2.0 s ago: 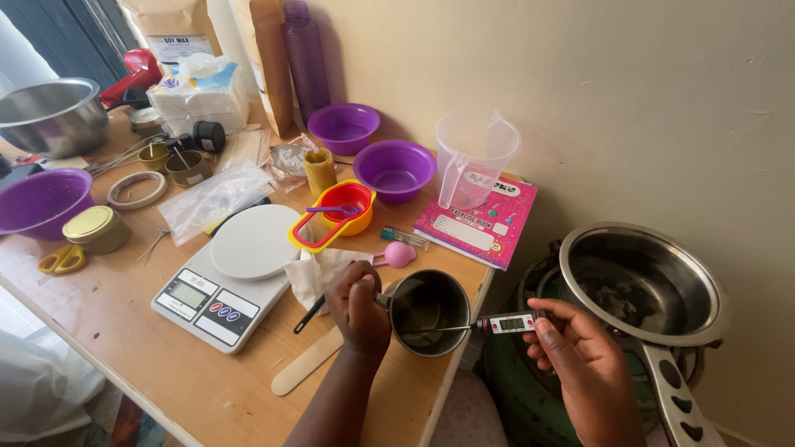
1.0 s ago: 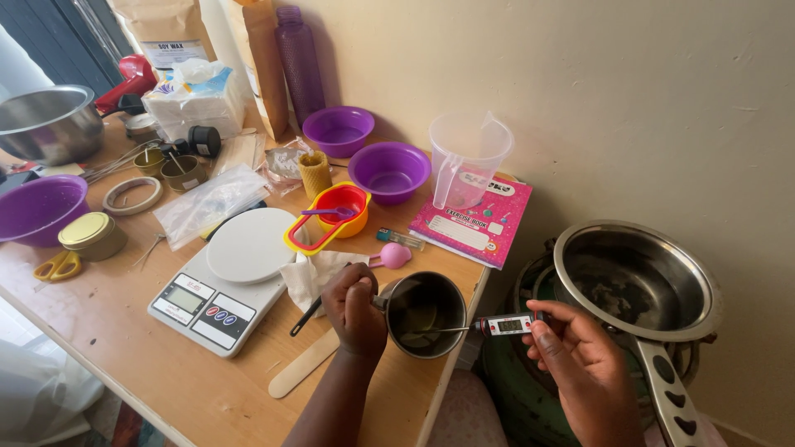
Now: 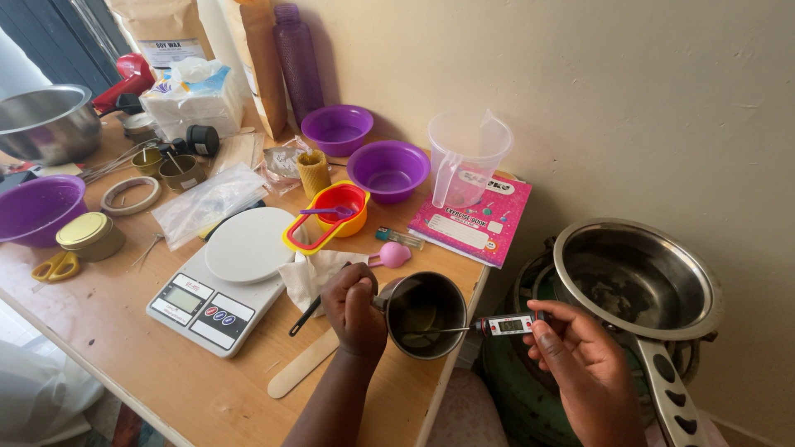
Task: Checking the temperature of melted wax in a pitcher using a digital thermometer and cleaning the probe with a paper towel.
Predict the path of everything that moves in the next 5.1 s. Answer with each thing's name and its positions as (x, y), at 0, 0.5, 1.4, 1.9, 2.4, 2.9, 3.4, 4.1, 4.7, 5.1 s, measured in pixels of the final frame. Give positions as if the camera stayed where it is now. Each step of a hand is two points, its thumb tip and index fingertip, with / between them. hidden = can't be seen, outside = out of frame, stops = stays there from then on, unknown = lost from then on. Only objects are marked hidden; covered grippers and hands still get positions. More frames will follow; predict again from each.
small metal pitcher: (426, 315) (424, 316) (425, 316) (425, 316) (425, 316) (425, 316) (425, 314) (427, 315) (437, 311) (445, 309)
digital probe thermometer: (499, 325) (499, 324) (500, 326) (500, 326) (499, 326) (498, 326) (500, 326) (524, 323) (540, 324) (541, 321)
left hand: (366, 285)/(369, 302) (365, 285)/(370, 302) (366, 285)/(369, 302) (366, 284)/(370, 301) (366, 285)/(370, 301) (366, 285)/(370, 301) (366, 285)/(370, 301) (366, 284)/(369, 301) (357, 279)/(360, 297) (357, 274)/(376, 285)
right hand: (541, 329)/(530, 305) (542, 328)/(530, 304) (541, 329)/(529, 305) (541, 330)/(529, 306) (541, 330)/(529, 306) (542, 330)/(528, 306) (542, 328)/(530, 305) (574, 332)/(564, 304) (588, 341)/(578, 312) (588, 340)/(576, 312)

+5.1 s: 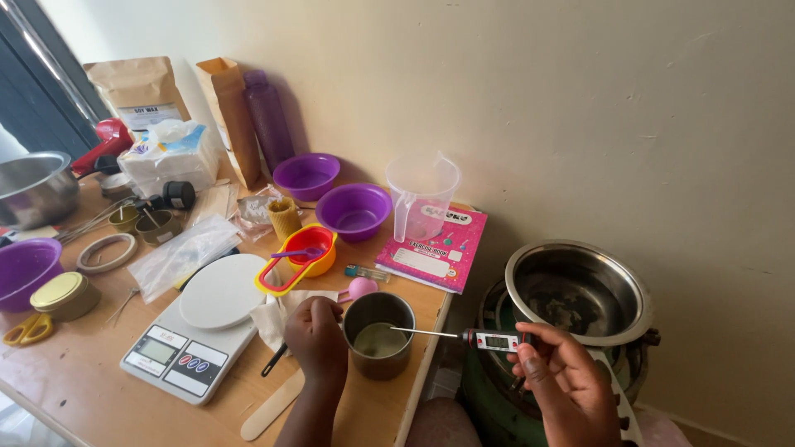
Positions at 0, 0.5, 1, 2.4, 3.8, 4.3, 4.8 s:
small metal pitcher: (379, 333) (396, 342) stops
digital probe thermometer: (487, 340) (482, 340) (480, 343) (448, 356) (478, 380) stops
white paper towel: (275, 315) (275, 315) (313, 317) (408, 313) (434, 350) (389, 345) (361, 343)
left hand: (321, 311)/(340, 320) (256, 300)/(232, 297) (289, 301)/(267, 314) (355, 342)/(359, 330) (432, 368)/(409, 336) (392, 370)/(362, 334) (359, 359)/(333, 333)
right hand: (527, 353)/(517, 329) (522, 353)/(511, 329) (520, 356)/(511, 331) (484, 391)/(486, 370) (509, 392)/(491, 368) (512, 397)/(495, 371) (517, 399)/(498, 373)

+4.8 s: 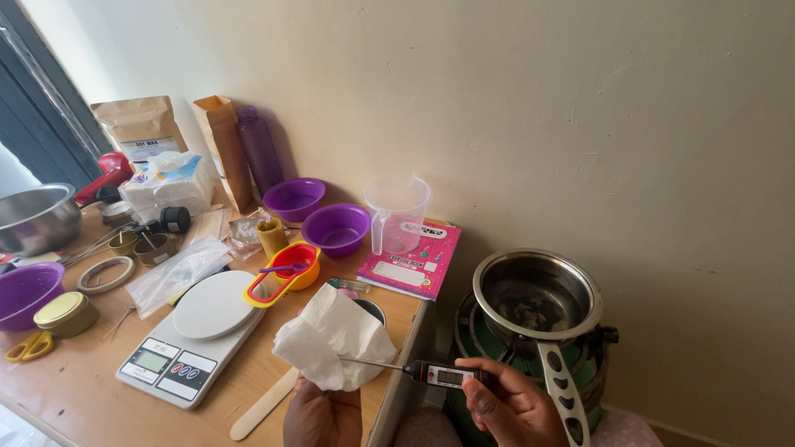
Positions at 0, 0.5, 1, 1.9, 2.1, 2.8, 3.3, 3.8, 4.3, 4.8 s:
digital probe thermometer: (436, 374) (486, 344) (433, 371) (412, 383) (411, 380) (475, 343) (459, 358) (459, 362) stops
white paper towel: (333, 340) (280, 345) (384, 345) (364, 356) (349, 348) (235, 344) (258, 321) (250, 339) stops
left hand: (334, 358)/(311, 337) (267, 370)/(261, 347) (398, 372)/(387, 353) (386, 379)/(376, 360) (372, 374)/(358, 352) (228, 355)/(220, 355) (243, 346)/(232, 331) (280, 347)/(278, 337) (303, 364)/(301, 352) (324, 360)/(311, 346)
right hand: (470, 383)/(457, 364) (518, 354)/(504, 336) (452, 376)/(443, 360) (431, 385)/(427, 372) (436, 387)/(430, 370) (505, 355)/(494, 341) (489, 367)/(475, 354) stops

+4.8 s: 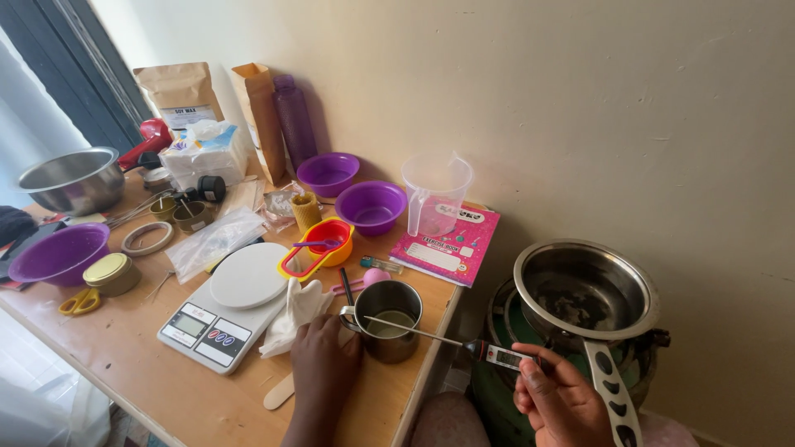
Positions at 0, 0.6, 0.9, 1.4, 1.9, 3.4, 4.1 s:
digital probe thermometer: (497, 355) (499, 357) (500, 357) (502, 357) (497, 360) (494, 363) (477, 358)
black thermometer probe cover: (348, 296) (350, 298) (352, 297) (333, 309) (310, 322) (345, 327) (395, 343)
left hand: (356, 337)/(344, 322) (329, 326)/(333, 326) (342, 325)/(334, 336) (319, 324)/(318, 329) (274, 316)/(269, 300) (304, 316)/(305, 302) (353, 336)/(349, 336)
right hand: (530, 365)/(514, 349) (532, 367)/(516, 352) (533, 368)/(518, 352) (536, 368)/(521, 352) (532, 367)/(517, 353) (525, 371)/(511, 357) (508, 364)/(502, 337)

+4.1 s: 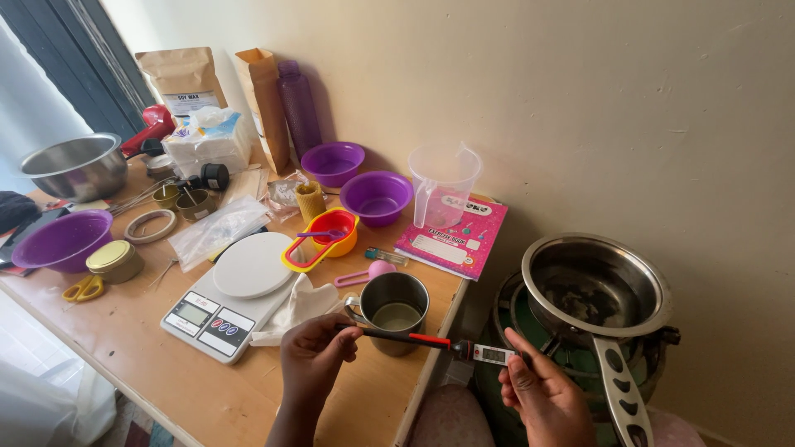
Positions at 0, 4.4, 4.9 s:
digital probe thermometer: (483, 353) (347, 361) (347, 361)
black thermometer probe cover: (401, 337) (266, 380) (266, 380)
left hand: (358, 328)/(354, 327) (343, 262)/(342, 300) (348, 268)/(339, 301)

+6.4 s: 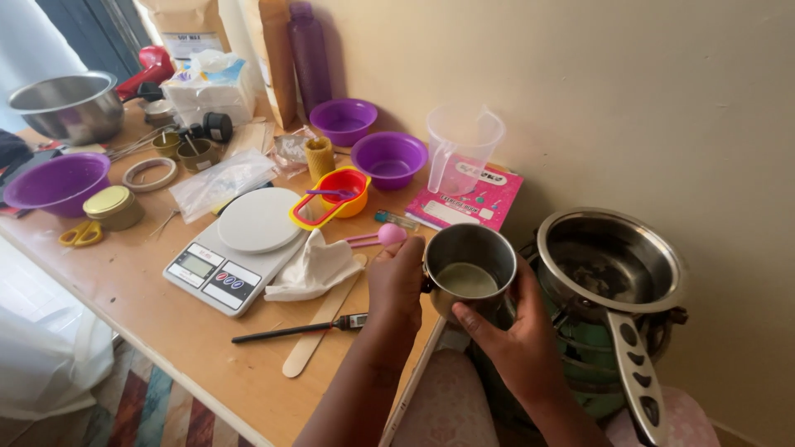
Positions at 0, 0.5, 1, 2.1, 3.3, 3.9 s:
small metal pitcher: (470, 271) (514, 282) (530, 278) (468, 33) outside outside
left hand: (421, 247)/(401, 264) (460, 252)/(452, 262) (475, 256)/(459, 266) (384, 46)/(333, 39) (357, 1)/outside (381, 21)/(336, 14)
right hand: (459, 305)/(495, 248) (504, 315)/(545, 248) (516, 313)/(555, 245) (431, 75)/(527, 7) outside (410, 7)/outside

